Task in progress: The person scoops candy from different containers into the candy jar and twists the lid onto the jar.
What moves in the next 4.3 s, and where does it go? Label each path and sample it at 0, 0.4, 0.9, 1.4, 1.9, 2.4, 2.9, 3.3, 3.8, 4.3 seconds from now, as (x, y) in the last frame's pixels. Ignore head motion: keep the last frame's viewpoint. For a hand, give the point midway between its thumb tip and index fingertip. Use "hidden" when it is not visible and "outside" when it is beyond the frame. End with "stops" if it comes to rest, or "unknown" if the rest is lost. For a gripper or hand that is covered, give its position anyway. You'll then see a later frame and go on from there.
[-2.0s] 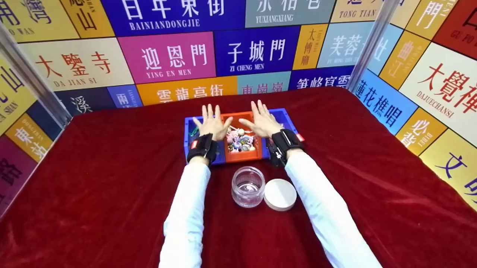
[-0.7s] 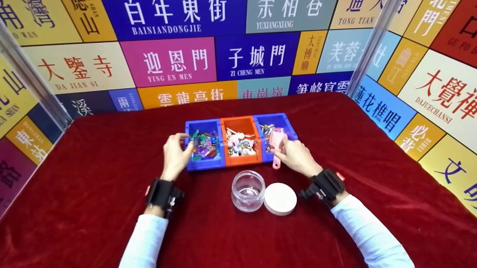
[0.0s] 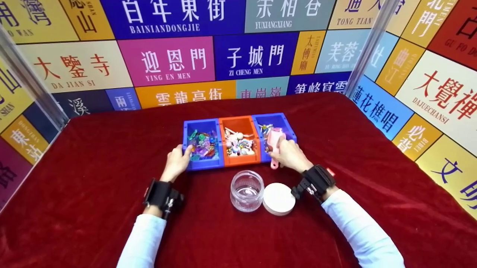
right hand: (278, 144) (286, 142) (291, 134) (292, 130) (282, 134) (289, 136) (291, 136) (293, 135) (292, 137) (286, 138)

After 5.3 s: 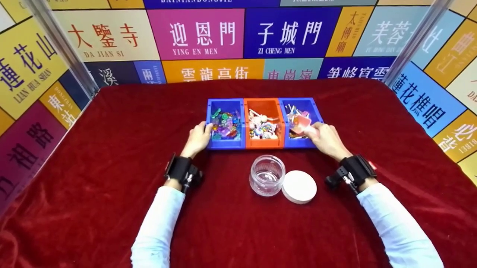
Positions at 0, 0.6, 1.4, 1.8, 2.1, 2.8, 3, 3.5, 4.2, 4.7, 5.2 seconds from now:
pink plastic scoop: (304, 126) (308, 124) (312, 124) (310, 129) (305, 136) (298, 157) (296, 158) (296, 158) (296, 157) (293, 160) (296, 140)
scoopful of yellow and purple lollipops: hidden (296, 119) (298, 118) (299, 123) (294, 132) (289, 158) (287, 160) (280, 167) (267, 177) stops
left hand: (216, 123) (216, 123) (214, 114) (239, 118) (261, 142) (271, 170) (271, 170) (271, 170) (272, 170) (271, 169) (260, 147)
right hand: (312, 127) (316, 126) (322, 128) (324, 133) (321, 140) (314, 157) (314, 158) (311, 159) (312, 158) (311, 161) (312, 141)

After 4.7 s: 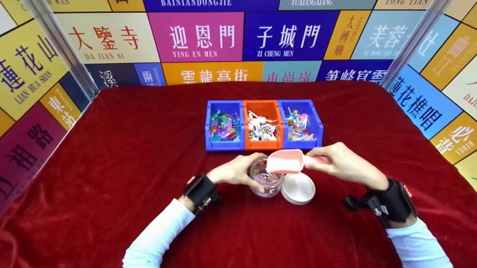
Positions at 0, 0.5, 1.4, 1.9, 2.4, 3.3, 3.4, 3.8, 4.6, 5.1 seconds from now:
pink plastic scoop: (292, 161) (295, 141) (274, 123) (267, 127) (269, 127) (270, 125) (270, 125) (262, 128) (269, 128) (267, 124)
left hand: (270, 170) (259, 148) (212, 120) stops
right hand: (310, 162) (311, 142) (288, 122) (276, 126) (278, 125) (281, 122) (281, 123) (273, 123) (280, 122) (278, 126)

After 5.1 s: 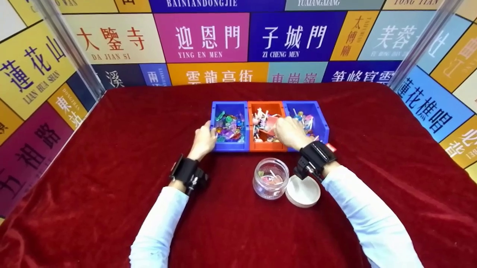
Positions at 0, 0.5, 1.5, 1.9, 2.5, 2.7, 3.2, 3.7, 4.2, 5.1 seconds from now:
pink plastic scoop: (272, 125) (271, 125) (269, 127) (270, 130) (273, 130) (274, 129) (276, 128) (280, 125) (289, 125) (300, 159)
scoopful of swirl lollipops: hidden hidden hidden hidden hidden hidden (262, 120) (265, 117) (273, 116) (280, 157)
left hand: (219, 121) (219, 121) (218, 121) (218, 121) (218, 121) (218, 121) (218, 121) (218, 120) (229, 113) (273, 166)
right hand: (283, 127) (280, 126) (278, 129) (279, 130) (281, 133) (283, 132) (285, 131) (289, 130) (300, 130) (317, 160)

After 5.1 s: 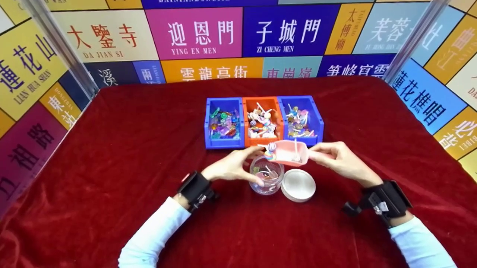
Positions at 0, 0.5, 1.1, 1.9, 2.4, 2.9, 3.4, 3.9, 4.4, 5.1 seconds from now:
pink plastic scoop: (294, 153) (301, 161) (298, 159) (299, 157) (298, 155) (292, 152) (268, 128) (239, 123) (234, 124) (228, 126)
scoopful of swirl lollipops: (275, 152) (276, 162) (276, 164) (266, 174) (266, 174) (266, 174) (266, 174) (266, 174) hidden hidden
left hand: (268, 162) (268, 168) (268, 168) (267, 167) (267, 168) (257, 152) (216, 118) (212, 119) stops
right hand: (311, 154) (317, 160) (315, 158) (314, 155) (314, 155) (309, 150) (283, 127) (252, 119) (235, 120) (242, 125)

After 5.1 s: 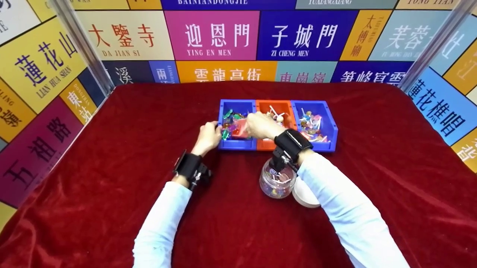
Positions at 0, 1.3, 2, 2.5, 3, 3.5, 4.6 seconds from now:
pink plastic scoop: (241, 128) (240, 125) (244, 122) (251, 116) (263, 121) (290, 140) (310, 162)
scoopful of pink and orange candies: hidden (233, 125) (235, 121) (244, 116) (256, 120) (282, 139) (300, 164)
left hand: (226, 121) (226, 122) (226, 122) (225, 120) (231, 110) (259, 124) (283, 169)
right hand: (255, 128) (251, 126) (258, 124) (265, 120) (280, 124) (308, 142) (329, 163)

